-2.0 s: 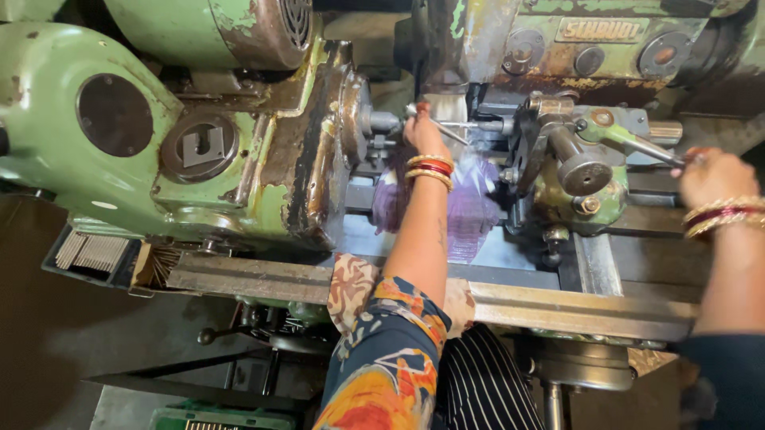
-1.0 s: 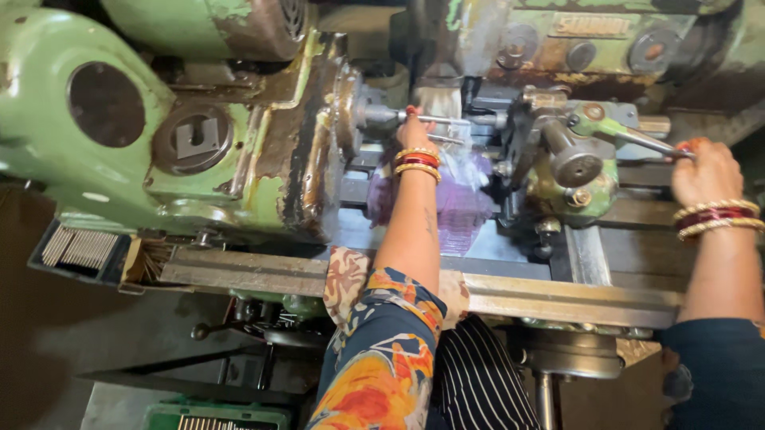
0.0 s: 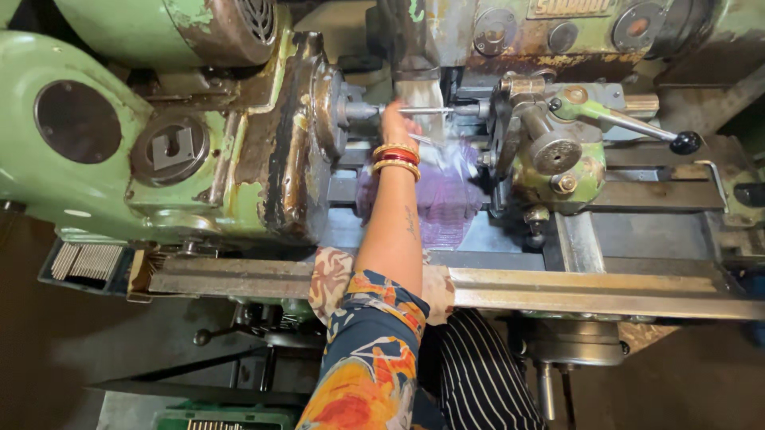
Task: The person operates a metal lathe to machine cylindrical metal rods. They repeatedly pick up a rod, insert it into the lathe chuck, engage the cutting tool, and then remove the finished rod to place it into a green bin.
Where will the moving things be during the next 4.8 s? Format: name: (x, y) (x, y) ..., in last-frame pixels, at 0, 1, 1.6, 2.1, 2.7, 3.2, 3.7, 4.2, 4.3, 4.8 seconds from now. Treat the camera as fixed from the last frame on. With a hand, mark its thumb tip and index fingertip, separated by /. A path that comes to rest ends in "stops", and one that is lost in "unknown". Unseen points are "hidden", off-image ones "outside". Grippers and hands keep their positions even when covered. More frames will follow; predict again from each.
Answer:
steel rod: (424, 140) (225, 366) (230, 418) outside outside hidden hidden hidden hidden hidden
steel rod: hidden hidden hidden hidden hidden hidden outside (304, 391) (302, 418) outside
small metal ring clamp: hidden hidden (274, 412) (306, 380) (337, 348) (349, 332) (344, 346) (305, 360) (304, 362) (280, 388)
small hex key: hidden hidden hidden hidden hidden hidden hidden (376, 402) (379, 403) (414, 387)
left hand: (399, 90)/(408, 98) (241, 348)/(230, 351) (282, 407)/(269, 400) outside outside/(246, 417) outside outside (307, 397)/(292, 367) (300, 395)/(290, 367) (359, 390)/(350, 379)

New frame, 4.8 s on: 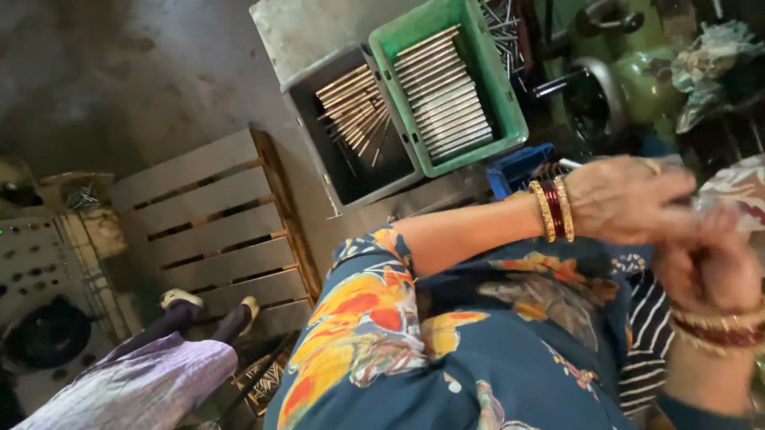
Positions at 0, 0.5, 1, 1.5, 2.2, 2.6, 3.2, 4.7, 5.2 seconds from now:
steel rod: (574, 166) (603, 194) (561, 92) (610, 113) outside outside hidden hidden outside
small metal ring clamp: (596, 124) (561, 111) (525, 98) (568, 116) outside outside outside hidden outside
small hex key: (634, 262) (668, 293) (702, 323) (680, 303) (680, 349) outside outside hidden outside
left hand: (678, 224)/(736, 221) (610, 308)/(623, 298) (583, 104)/(538, 107) (624, 123)/(581, 121) outside outside outside outside outside
right hand: (715, 217)/(689, 239) (591, 282)/(585, 304) (699, 323)/(684, 318) (673, 304)/(662, 298) (676, 352)/(688, 349) outside outside outside outside

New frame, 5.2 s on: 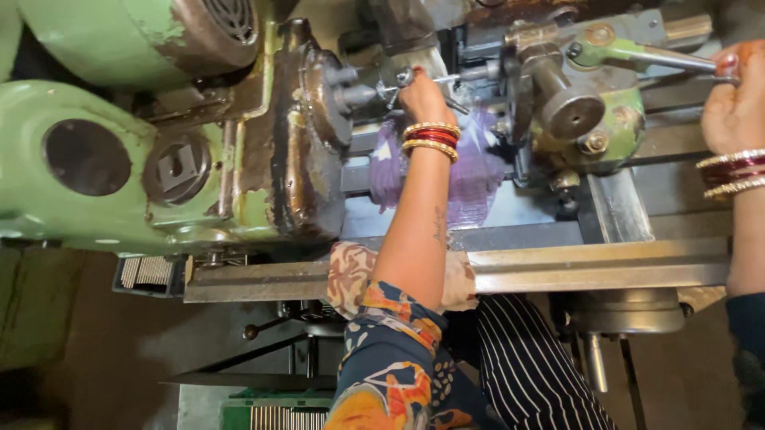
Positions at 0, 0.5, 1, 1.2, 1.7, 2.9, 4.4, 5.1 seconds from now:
green lever with black ball knob: (663, 57) (662, 54) (666, 54) (665, 53) (658, 49) (679, 44) stops
steel rod: (435, 80) (427, 81) (420, 82) (419, 81) (430, 115) hidden outside outside
steel rod: (452, 104) (455, 101) (460, 99) (462, 99) (444, 96) (422, 77) hidden hidden
small metal ring clamp: (404, 78) (409, 74) (413, 73) (420, 71) (404, 90) (391, 84) hidden hidden
small metal ring clamp: (382, 90) (382, 90) (382, 90) (390, 89) hidden hidden hidden (355, 362)
small hex key: (717, 79) (723, 74) (729, 72) (731, 60) (727, 65) hidden hidden hidden
left hand: (416, 63)/(422, 68) (419, 65)/(427, 71) (422, 61)/(431, 68) (430, 61)/(441, 75) (407, 65)/(417, 76) (465, 100)/(449, 96) (362, 402)/(351, 396) (281, 409)/(277, 397)
right hand: (736, 96)/(727, 74) (742, 81)/(729, 71) (741, 74)/(728, 70) (735, 70)/(724, 66) (718, 76)/(714, 66) unknown

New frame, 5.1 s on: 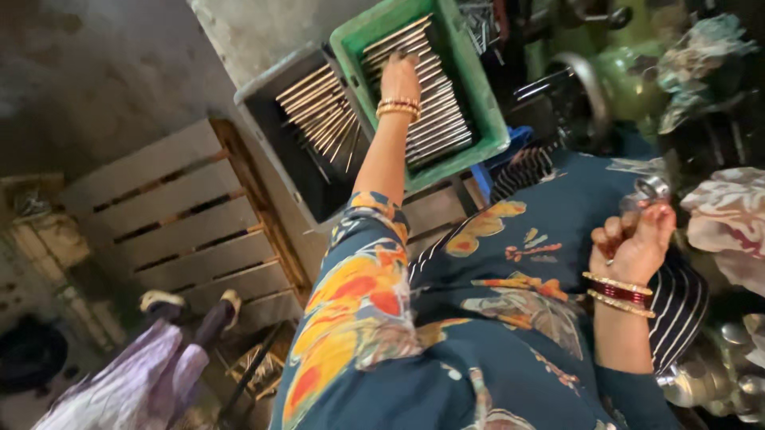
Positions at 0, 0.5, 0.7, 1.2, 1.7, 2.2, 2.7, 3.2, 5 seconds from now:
steel rod: hidden hidden hidden (531, 111) (628, 207) (760, 278) (662, 260) hidden hidden
small metal ring clamp: (651, 189) (650, 189) (651, 190) (643, 168) (687, 183) hidden hidden hidden (752, 271)
left hand: (415, 60)/(425, 47) (348, 150)/(340, 148) (349, 148)/(344, 145) (516, 126)/(526, 110) (649, 203)/(681, 172) (743, 302)/outside (659, 337)/(664, 326) (595, 124)/(578, 120) outside
right hand: (659, 205)/(654, 214) (654, 210)/(644, 213) (657, 209)/(649, 216) (644, 185)/(626, 188) (696, 213)/(680, 212) (703, 243)/(690, 254) (616, 245)/(601, 250) (630, 236)/(614, 234) (746, 371)/outside

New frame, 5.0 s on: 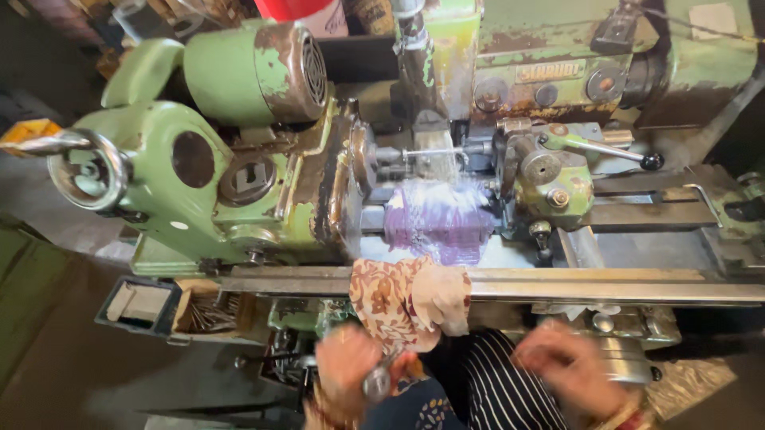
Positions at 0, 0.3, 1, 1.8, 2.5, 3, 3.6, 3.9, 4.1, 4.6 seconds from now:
steel rod: (433, 152) (433, 152) (442, 148) (439, 147) (440, 147) (438, 148) (441, 147) (437, 147) (435, 147) (443, 173)
steel rod: hidden (442, 178) (471, 182) (463, 169) (463, 170) (462, 170) (462, 170) (462, 170) (462, 169) (439, 163)
small metal ring clamp: (377, 382) (412, 135) (438, 151) (430, 146) (428, 146) (427, 145) (426, 144) (427, 145) (429, 143) (410, 157)
small hex key: hidden (687, 139) (638, 170) (640, 170) (646, 169) (651, 167) (653, 168) (656, 169) stops
left hand: (404, 338)/(372, 352) (438, 128)/(437, 129) (446, 149)/(451, 153) (438, 143)/(442, 146) (438, 142)/(441, 147) (437, 142)/(441, 148) (437, 141)/(444, 146) (438, 138)/(446, 146) (438, 136)/(446, 145) (416, 142)/(424, 149)
right hand: (532, 359)/(528, 347) (695, 150)/(686, 140) (646, 173)/(637, 157) (647, 172)/(637, 157) (652, 158)/(644, 156) (656, 156)/(645, 161) (655, 152)/(648, 164) (655, 161)/(650, 168) (648, 153)/(641, 154) (661, 162)/(652, 163)

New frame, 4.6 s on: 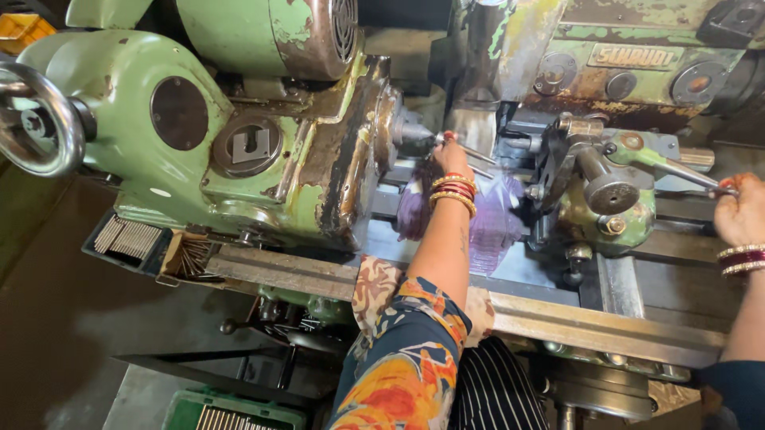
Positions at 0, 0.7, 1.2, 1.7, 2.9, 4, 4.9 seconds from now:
steel rod: (477, 170) (477, 163) (422, 186) (339, 221) (267, 429) (197, 429) hidden
steel rod: (472, 152) (473, 141) (461, 138) (461, 138) hidden hidden hidden
small metal ring clamp: hidden hidden hidden hidden (341, 386) (396, 325) (367, 332)
small hex key: (724, 191) hidden hidden hidden hidden (434, 383) (414, 386)
left hand: (447, 118)/(455, 127) (438, 116)/(450, 119) (509, 151)/(494, 141) (347, 234)/(331, 210) (327, 409)/(318, 389) outside outside
right hand: (729, 191)/(718, 190) (715, 212)/(720, 193) unknown

